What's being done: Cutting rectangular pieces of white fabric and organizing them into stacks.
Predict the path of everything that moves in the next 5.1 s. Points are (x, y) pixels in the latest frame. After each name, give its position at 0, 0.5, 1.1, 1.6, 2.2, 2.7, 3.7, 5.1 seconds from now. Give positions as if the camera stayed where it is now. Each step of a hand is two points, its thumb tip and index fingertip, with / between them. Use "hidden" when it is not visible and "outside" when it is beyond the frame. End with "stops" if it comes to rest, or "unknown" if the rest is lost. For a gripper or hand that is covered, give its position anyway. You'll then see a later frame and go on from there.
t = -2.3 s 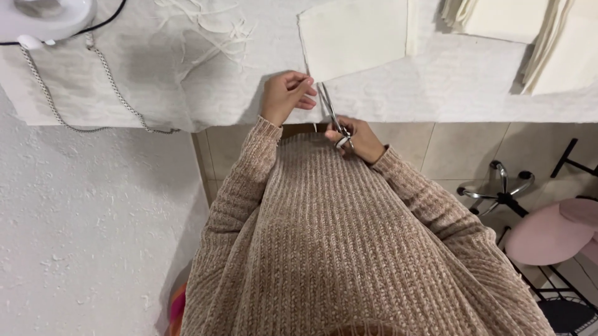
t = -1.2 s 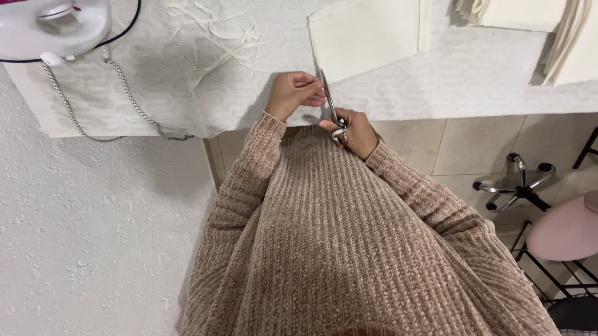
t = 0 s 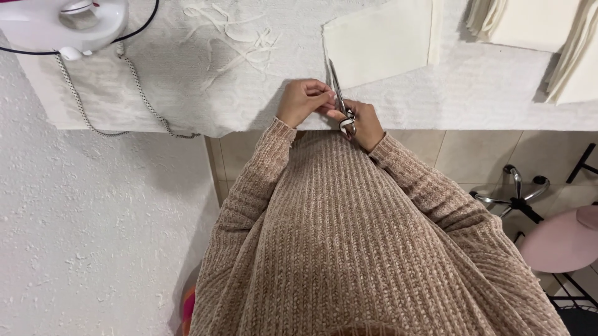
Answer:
metal scissors: (341, 101) (344, 93) (344, 87) (345, 85) (346, 78) (348, 70) (430, 42) (414, 13)
rectangular white fabric piece: (381, 40) (386, 36) (387, 35) (390, 37) (393, 35) (395, 36) (386, 39) (369, 39)
thin white fabric strip: hidden (330, 69) (330, 56) (332, 56) (332, 51) (333, 48) (257, 52) hidden
left hand: (329, 97)/(331, 92) (326, 80)/(324, 78) (329, 65)/(331, 66) (331, 64)/(332, 65) (331, 68)/(333, 67) (334, 70)/(335, 70) (259, 59)/(256, 52) (330, 67)/(328, 64)
right hand: (323, 115)/(335, 122) (326, 105)/(340, 116) (329, 99)/(340, 110) (329, 96)/(341, 109) (331, 88)/(344, 101) (332, 78)/(344, 91) (406, 51)/(413, 48) (409, 15)/(417, 12)

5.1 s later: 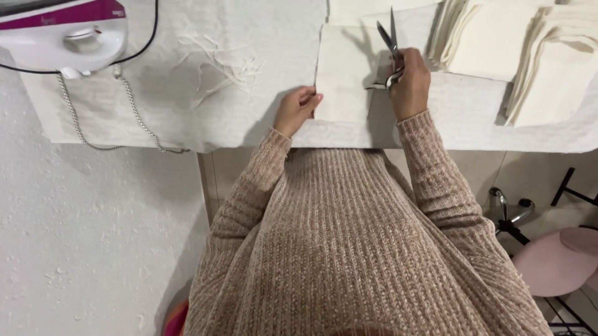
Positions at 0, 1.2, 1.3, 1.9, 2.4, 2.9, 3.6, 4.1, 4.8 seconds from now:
metal scissors: (394, 52) (363, 85) (367, 88) (355, 99) (383, 67) (366, 124) (329, 153) (329, 152) (328, 147)
rectangular white fabric piece: (355, 73) (322, 55) (321, 66) (321, 66) (326, 62) (319, 70) (304, 94) (309, 94) (313, 91)
left hand: (321, 96)/(319, 93) (315, 104)/(318, 94) (316, 106)/(314, 98) (300, 107)/(298, 105) (300, 37)/(287, 17) (289, 75)/(292, 72) (305, 126)/(306, 126) (309, 129)/(307, 126) (311, 125)/(312, 124)
right hand: (391, 53)/(397, 51) (363, 85)/(364, 73) (366, 87)/(367, 76) (361, 102)/(357, 91) (365, 74)/(385, 68) (356, 130)/(359, 125) (323, 162)/(330, 163) (323, 167)/(330, 166) (318, 159)/(329, 159)

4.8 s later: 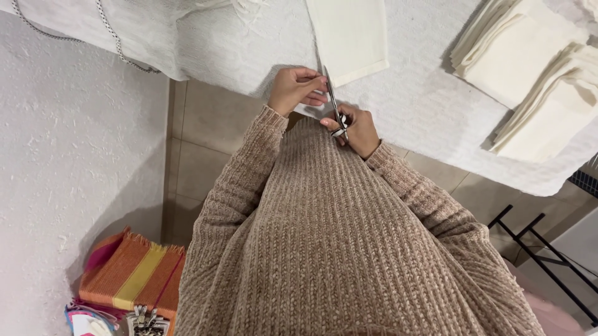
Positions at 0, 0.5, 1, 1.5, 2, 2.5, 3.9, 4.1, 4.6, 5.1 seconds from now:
metal scissors: (336, 109) (338, 110) (338, 100) (339, 90) (339, 81) (340, 71) (332, 40) (331, 35) (327, 28) (422, 46)
rectangular white fabric piece: (349, 33) (347, 31) (346, 32) (348, 31) (346, 29) (350, 24) (349, 23) (348, 23) (350, 23) (361, 14)
long thin white fabric strip: hidden hidden hidden hidden (321, 68) (321, 63) (319, 66) (319, 66) (317, 63) outside
left hand: (323, 79)/(321, 80) (324, 81)/(323, 80) (324, 83)/(323, 82) (324, 87)/(325, 83) (327, 89)/(325, 85) (326, 92)/(325, 86) (328, 100)/(326, 96) (328, 101)/(326, 97) (326, 102)/(326, 97) (230, 12)/outside
right hand: (321, 119)/(332, 123) (323, 121)/(334, 124) (322, 112)/(333, 115) (321, 106)/(332, 109) (321, 97)/(331, 101) (321, 81)/(334, 88) (311, 58)/(325, 66) (309, 54)/(324, 61) (305, 45)/(321, 52) (411, 70)/(430, 43)

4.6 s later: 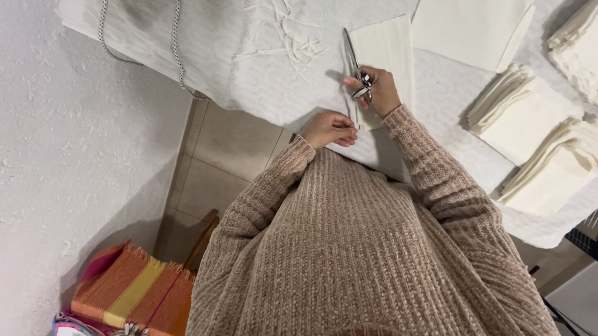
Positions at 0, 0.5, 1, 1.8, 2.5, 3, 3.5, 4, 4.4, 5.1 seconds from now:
metal scissors: (357, 69) (441, 97) (424, 91) (452, 100) (452, 100) (452, 100) (452, 100) (452, 100) (452, 100) (430, 110)
rectangular white fabric piece: (383, 67) (394, 61) (390, 43) outside outside outside outside outside outside hidden
rectangular white fabric piece: (472, 29) (472, 29) (472, 29) (472, 29) (472, 29) (472, 29) (472, 29) (474, 11) (466, 11) (387, 61)
long thin white fabric strip: (349, 96) (294, 15) hidden hidden hidden hidden hidden hidden hidden hidden
left hand: (352, 131)/(352, 126) (285, 43)/(286, 22) (397, 3)/outside outside outside outside outside outside outside (410, 60)/(420, 26)
right hand: (343, 79)/(355, 86) (432, 114)/(453, 93) (427, 96)/(449, 71) outside outside outside outside outside outside (450, 109)/(472, 96)

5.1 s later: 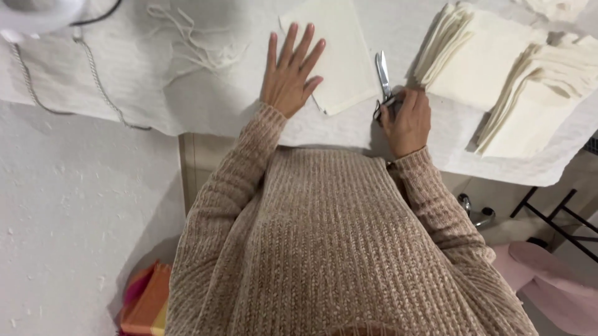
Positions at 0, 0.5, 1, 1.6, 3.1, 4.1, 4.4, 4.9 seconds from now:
metal scissors: (387, 91) (402, 91) (402, 75) (393, 57) (331, 135) (330, 132) (331, 132) (332, 123)
rectangular white fabric piece: (333, 52) (329, 57) (332, 55) (331, 51) (359, 65) stops
left hand: (325, 76)/(323, 41) (301, 24)/outside (296, 42)/(289, 43) (288, 90)/(293, 93) (315, 100)/(312, 98) (315, 106)/(316, 104) stops
right hand: (385, 106)/(399, 91) (396, 95)/(401, 83) (385, 87)/(394, 83) (386, 53)/(390, 51) (314, 150)/(320, 148) (314, 146)/(324, 149) (312, 145)/(324, 148) (310, 133)/(321, 139)

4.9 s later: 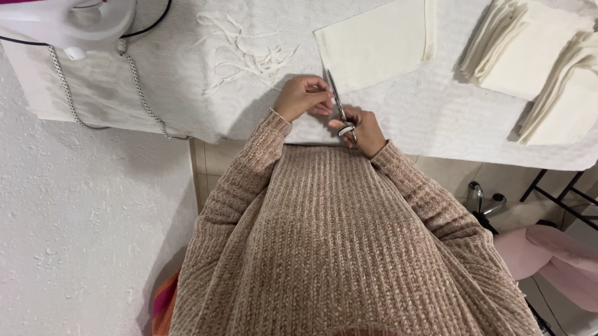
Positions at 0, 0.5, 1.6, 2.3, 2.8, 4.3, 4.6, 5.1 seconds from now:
metal scissors: (341, 110) (340, 100) (340, 82) (338, 65) (337, 62) (418, 91) stops
rectangular white fabric piece: (376, 45) (378, 44) (378, 36) (379, 39) (382, 37) outside outside outside
thin white fabric strip: hidden (327, 80) (323, 67) (318, 59) (316, 58) hidden hidden hidden
left hand: (327, 94)/(329, 91) (326, 93)/(328, 90) (329, 97)/(329, 92) (326, 99)/(328, 95) (323, 100)/(325, 94) outside outside outside
right hand: (324, 120)/(335, 126) (325, 112)/(336, 119) (324, 93)/(337, 101) (322, 76)/(335, 85) (320, 74)/(335, 82) outside outside outside

